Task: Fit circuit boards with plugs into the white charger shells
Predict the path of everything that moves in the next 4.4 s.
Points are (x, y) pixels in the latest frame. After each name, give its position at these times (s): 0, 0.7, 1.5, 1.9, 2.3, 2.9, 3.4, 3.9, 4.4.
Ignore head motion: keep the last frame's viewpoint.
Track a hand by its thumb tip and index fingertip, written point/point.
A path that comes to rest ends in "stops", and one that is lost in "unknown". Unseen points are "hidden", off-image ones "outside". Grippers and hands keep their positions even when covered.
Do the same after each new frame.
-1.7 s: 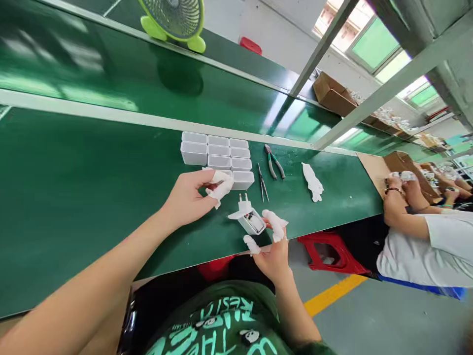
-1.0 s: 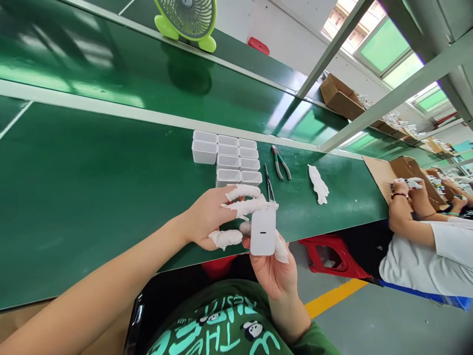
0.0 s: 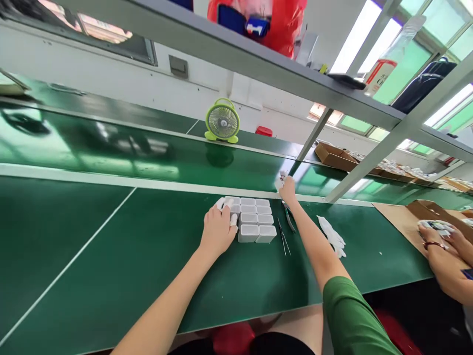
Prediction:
white charger with plug: (282, 183) (185, 166) stops
white charger shell: (248, 234) (248, 234) (237, 229) (232, 222) stops
left hand: (230, 218)/(231, 204) (227, 217)/(228, 202) (226, 233)/(227, 238) (222, 224)/(222, 231) (226, 222)/(228, 225) unknown
right hand: (279, 175)/(282, 173) (286, 212)/(289, 199) (279, 221)/(273, 215) (276, 224)/(270, 217) (275, 225)/(268, 218) (278, 211)/(274, 200) (269, 216)/(266, 205) (271, 221)/(271, 210) (269, 221)/(269, 210)

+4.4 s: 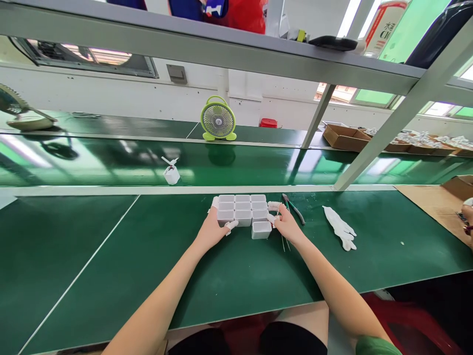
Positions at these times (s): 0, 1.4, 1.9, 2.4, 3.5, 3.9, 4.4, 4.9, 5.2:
left hand: (236, 221)/(225, 205) (237, 222)/(226, 206) (229, 219)/(229, 209) (228, 221)/(228, 215) (225, 220)/(227, 210) (225, 222)/(228, 214) (226, 222)/(230, 211) stops
right hand: (266, 217)/(266, 205) (266, 217)/(264, 217) (263, 215)/(256, 204) (259, 217)/(251, 208) (263, 216)/(254, 209) (263, 217)/(254, 213) (263, 216)/(254, 208) stops

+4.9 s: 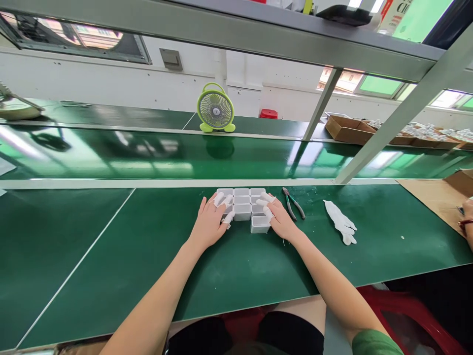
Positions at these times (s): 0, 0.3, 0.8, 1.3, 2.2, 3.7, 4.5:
left hand: (226, 216)/(229, 202) (228, 216)/(231, 204) (232, 216)/(232, 207) (231, 216)/(231, 209) (232, 216)/(233, 208) (245, 217)/(245, 206) (214, 204)/(216, 187)

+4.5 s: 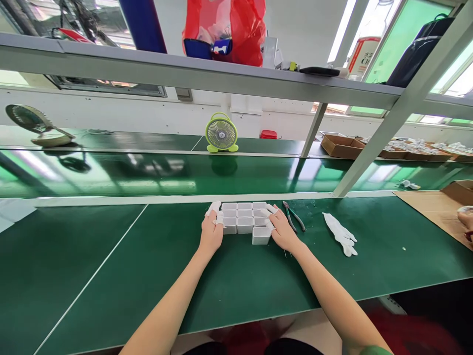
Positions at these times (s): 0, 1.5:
left hand: (218, 217)/(220, 201) (237, 229)/(225, 205)
right hand: (267, 222)/(259, 212) (273, 230)/(262, 213)

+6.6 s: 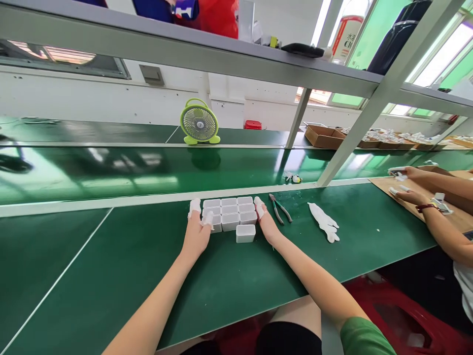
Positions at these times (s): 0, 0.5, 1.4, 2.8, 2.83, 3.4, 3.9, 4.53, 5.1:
left hand: (212, 213)/(209, 202) (205, 218)/(206, 210) (204, 216)/(198, 224) (201, 218)/(199, 222) (200, 218)/(199, 221) (198, 220)/(201, 217) (200, 218)/(203, 214) (204, 218)/(205, 218) (207, 222)/(208, 223)

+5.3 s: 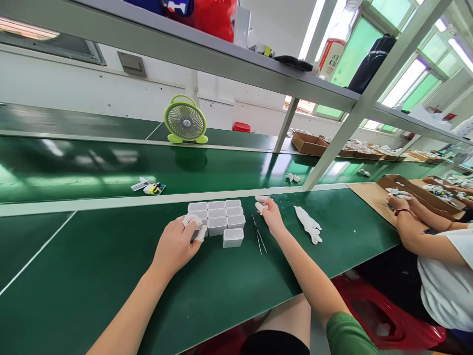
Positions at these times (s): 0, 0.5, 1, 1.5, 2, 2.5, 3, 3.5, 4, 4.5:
white charger shell: (198, 228) (199, 227) (199, 227) (200, 231) (199, 233) (200, 250) (208, 264) (220, 255) (221, 260) (220, 261)
circuit board with plug: (293, 178) (284, 179) (292, 190) (279, 204) (295, 183) (249, 201) (255, 204) (246, 235) (243, 248) (241, 252)
left hand: (197, 229)/(199, 227) (194, 230)/(197, 227) (196, 231)/(196, 233) (201, 237)/(200, 233) (205, 243)/(194, 233) (199, 260)/(185, 256) (204, 286)/(214, 260) (226, 274)/(227, 243) (230, 267)/(233, 240) (228, 266)/(232, 240)
right hand: (256, 199)/(256, 198) (275, 178)/(280, 177) (291, 180)/(296, 178) (283, 202)/(287, 198) (291, 180)/(288, 183) (263, 196)/(262, 200) (266, 204)/(261, 204) (258, 272)/(242, 229) (245, 275)/(244, 234) (239, 281)/(241, 234)

